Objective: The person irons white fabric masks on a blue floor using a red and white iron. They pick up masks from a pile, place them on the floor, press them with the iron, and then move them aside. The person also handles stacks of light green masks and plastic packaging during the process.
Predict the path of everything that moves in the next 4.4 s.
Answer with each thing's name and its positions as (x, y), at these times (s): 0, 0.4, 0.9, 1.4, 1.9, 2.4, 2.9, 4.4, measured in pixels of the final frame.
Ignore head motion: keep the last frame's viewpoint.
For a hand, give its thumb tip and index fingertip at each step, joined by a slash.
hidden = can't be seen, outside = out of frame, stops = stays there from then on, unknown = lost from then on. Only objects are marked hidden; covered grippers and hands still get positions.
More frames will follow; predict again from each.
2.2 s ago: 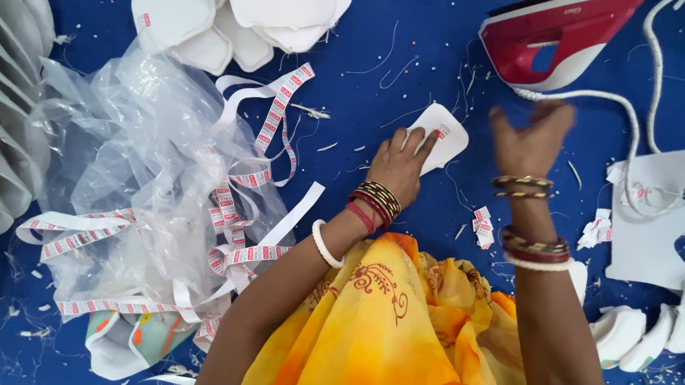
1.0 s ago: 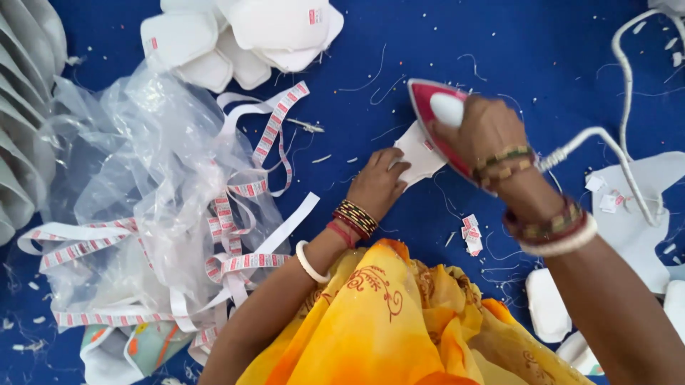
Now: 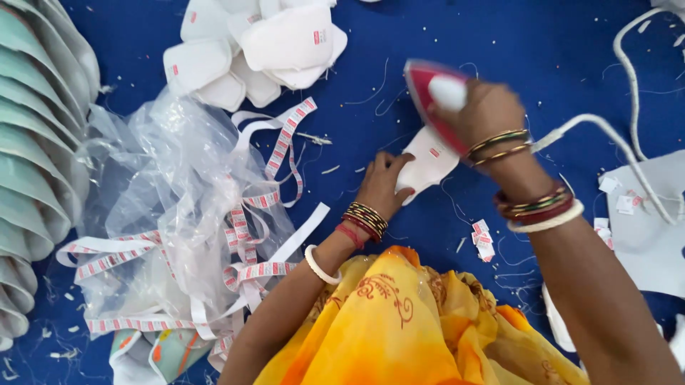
red and white iron: (449, 109) (565, 70) (558, 78) (558, 78) (558, 78) (558, 78) (558, 78) (454, 122)
white fabric piece: (426, 163) (262, 16) (235, 7) stops
white fabric piece: hidden hidden hidden (664, 286) (414, 164) (412, 159) (401, 157) (408, 153)
small red and white label: hidden hidden hidden (494, 233) (480, 228) (487, 221) (413, 146) hidden
left hand: (410, 193)/(411, 158) (265, 53)/(245, 26) (312, 117)/(304, 86) (385, 157)/(389, 141) (395, 175)/(388, 155) (403, 177)/(406, 162) (398, 176)/(410, 149) (398, 169)/(409, 147)
right hand: (432, 112)/(469, 100) (539, 98)/(563, 78) (633, 332)/(599, 288) (674, 291)/(679, 267) (479, 228)/(483, 218) (482, 221)/(489, 215) (417, 136)/(412, 135) (415, 127)/(448, 118)

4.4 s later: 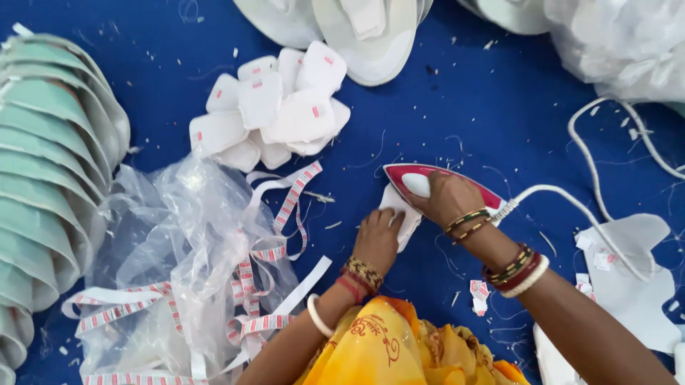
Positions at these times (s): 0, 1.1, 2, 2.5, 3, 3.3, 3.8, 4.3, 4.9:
red and white iron: (439, 192) (420, 207) (494, 147) stops
white fabric piece: (400, 216) (401, 235) (255, 65) stops
white fabric piece: hidden hidden hidden outside (431, 222) (420, 218) (417, 221) (410, 219) (413, 216)
small red and white label: hidden hidden hidden hidden hidden hidden (481, 263) (411, 207) (414, 205)
left hand: (393, 231)/(402, 212) (394, 238)/(397, 231) (292, 131)/(277, 106) (377, 201)/(379, 179) (419, 229)/(405, 208) (403, 223)/(383, 191) (408, 232)/(402, 213) (407, 233)/(410, 210) (405, 231)/(409, 208)
right hand: (406, 196)/(434, 189) (391, 208)/(413, 199) (513, 198)/(537, 178) (602, 377)/(624, 356) (465, 249)/(477, 233) (477, 290)/(478, 285) (481, 267)/(477, 262) (413, 203)/(415, 197) (476, 179)/(517, 169)

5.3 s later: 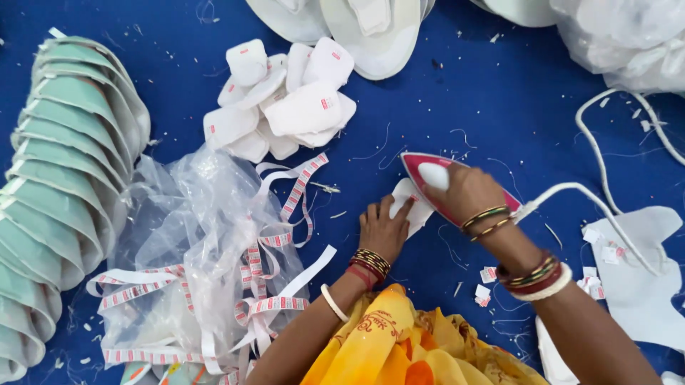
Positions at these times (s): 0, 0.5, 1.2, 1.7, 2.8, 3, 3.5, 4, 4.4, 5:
red and white iron: (452, 189) (448, 176) (442, 206) (456, 125) (503, 159) stops
white fabric piece: (412, 205) (415, 209) (404, 222) (383, 183) (267, 72) stops
white fabric piece: (554, 355) (554, 355) (554, 355) (554, 355) (570, 352) (477, 252) (414, 203) (417, 199) stops
small red and white label: hidden hidden hidden (493, 279) (493, 279) (493, 279) (495, 276) (497, 274) (423, 196) (416, 189)
left hand: (406, 223)/(412, 199) (407, 230)/(408, 210) (406, 227)/(392, 211) (375, 194)/(354, 168) (418, 231)/(420, 202) (449, 266)/(442, 233) (382, 214)/(385, 207) (410, 222)/(416, 205) (408, 225)/(417, 204) (408, 229)/(412, 190)
right hand: (424, 187)/(450, 174) (420, 171)/(445, 166) (412, 207)/(432, 193) (450, 155)/(469, 139) (563, 326)/(578, 319) (491, 253)/(501, 240) (488, 285)/(489, 274) (496, 271)/(495, 267) (425, 197)/(420, 192) (451, 212)/(475, 208)

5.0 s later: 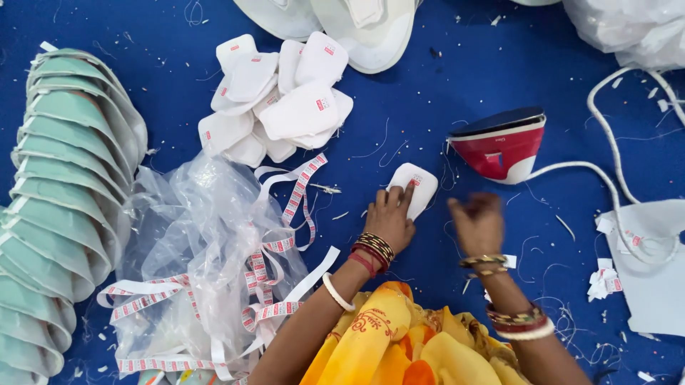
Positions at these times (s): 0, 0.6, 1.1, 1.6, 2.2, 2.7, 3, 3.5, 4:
red and white iron: (500, 147) (449, 175) (436, 162) (427, 167) (463, 109) (508, 130) stops
white fabric piece: (413, 189) (408, 189) (407, 190) (406, 198) (371, 164) (235, 42) stops
white fabric piece: hidden hidden hidden hidden hidden outside (599, 340) (450, 236) (421, 213)
left hand: (408, 223)/(410, 182) (406, 222)/(407, 182) (406, 219)/(400, 202) (405, 219)/(399, 206) (370, 186)/(355, 174) (311, 151)/(298, 128) (329, 173)/(324, 155) (436, 239)/(434, 217) (411, 211)/(398, 186)
right hand: (451, 202)/(476, 197) (420, 170)/(452, 161) (410, 164)/(438, 161) (402, 160)/(427, 155) (459, 139)/(480, 127) (538, 195)/(569, 166) unknown

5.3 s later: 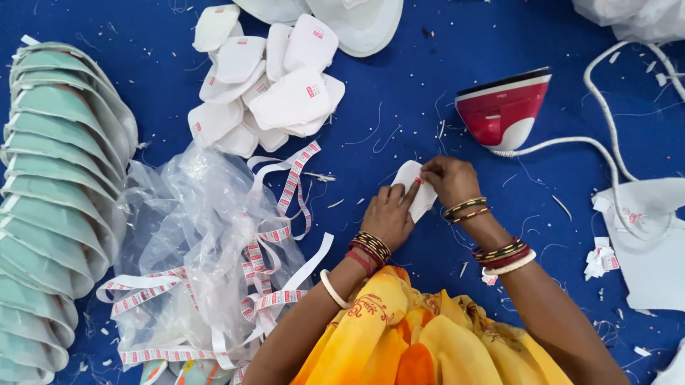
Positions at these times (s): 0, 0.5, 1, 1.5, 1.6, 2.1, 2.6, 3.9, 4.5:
red and white iron: (503, 111) (502, 105) (451, 170) (438, 145) (430, 165) (429, 174) (419, 116) (500, 126) (500, 126)
white fabric piece: (414, 189) (418, 188) (414, 190) (414, 186) (411, 196) (410, 203) (415, 194) (249, 36) (249, 36)
white fabric piece: (672, 369) (672, 369) (672, 369) (672, 369) (672, 369) (672, 369) (672, 369) (660, 281) (425, 190)
left hand: (406, 213)/(418, 179) (407, 215)/(415, 182) (406, 215)/(415, 180) (407, 210)/(412, 190) (407, 211)/(410, 192) (407, 211)/(405, 195) (409, 212)/(387, 179) (412, 203)/(421, 196) (412, 200)/(386, 174)
right hand: (423, 173)/(426, 168) (491, 137)/(514, 125) (425, 170)/(454, 154) (411, 149)/(439, 135) (406, 167)/(427, 149) (405, 174)/(429, 162) (409, 137)/(438, 118) (599, 282)/(624, 273) (510, 228)/(511, 223)

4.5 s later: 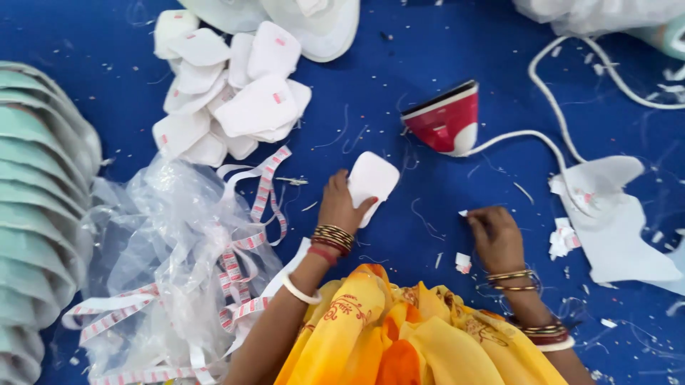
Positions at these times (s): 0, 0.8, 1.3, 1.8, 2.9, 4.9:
red and white iron: (444, 121) (444, 121) (444, 120) (406, 166) (395, 180) (454, 126)
white fabric piece: (371, 185) (364, 182) (368, 180) (365, 182) (362, 199) (236, 72)
small red and white label: (464, 214) (379, 176) (375, 175) hidden hidden hidden
left hand: (375, 198)/(349, 175) (372, 208)/(376, 177) (370, 209)/(375, 179) (370, 212)/(376, 180) (364, 206)/(361, 196) (330, 191)/(332, 174)
right hand: (469, 217)/(470, 213) (381, 172)/(384, 166) (438, 151)/(473, 140) (377, 165)/(405, 152) (364, 178)/(388, 169) outside/(683, 310)

